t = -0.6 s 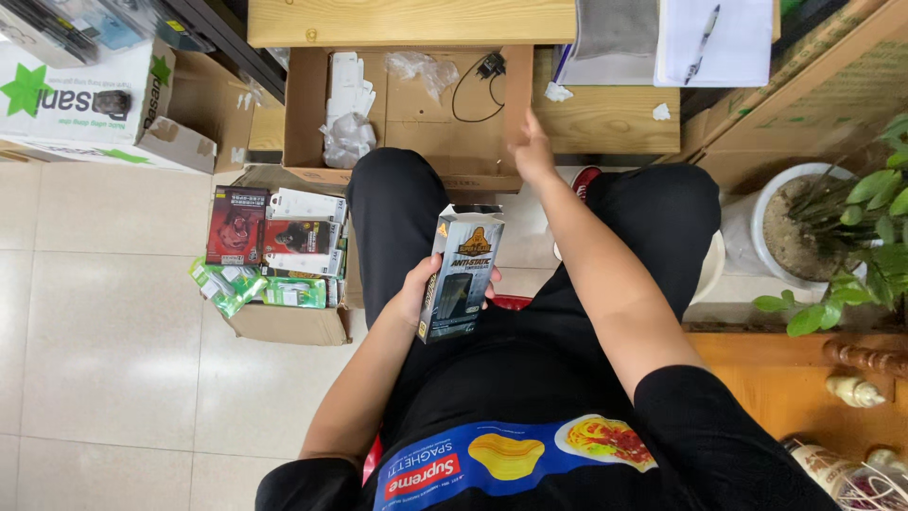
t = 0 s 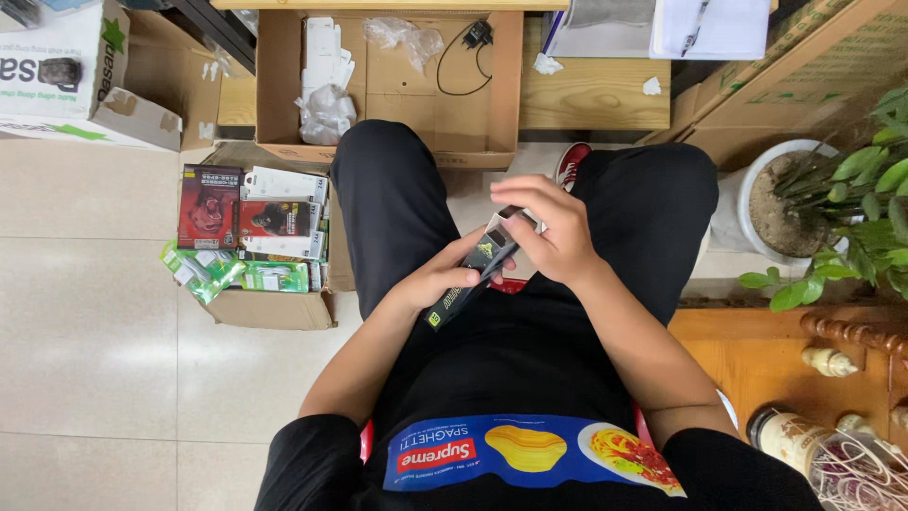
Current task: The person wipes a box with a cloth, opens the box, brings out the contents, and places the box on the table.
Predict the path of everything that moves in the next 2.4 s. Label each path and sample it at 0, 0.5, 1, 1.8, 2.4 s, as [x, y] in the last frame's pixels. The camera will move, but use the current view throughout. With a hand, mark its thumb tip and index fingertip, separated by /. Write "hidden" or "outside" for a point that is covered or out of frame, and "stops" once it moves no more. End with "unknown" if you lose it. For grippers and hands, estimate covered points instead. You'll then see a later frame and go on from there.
black and silver screen protector box: [472, 273] [475, 274] [491, 257] [484, 218] [471, 186]
left hand: [477, 276]/[508, 225] [488, 315]/[508, 222] [494, 320]/[496, 210] [491, 266]/[515, 174] [470, 241]/[526, 140]
right hand: [507, 214]/[494, 195] [518, 233]/[527, 233] [536, 224]/[522, 222] [545, 208]/[529, 191] [572, 184]/[566, 166]

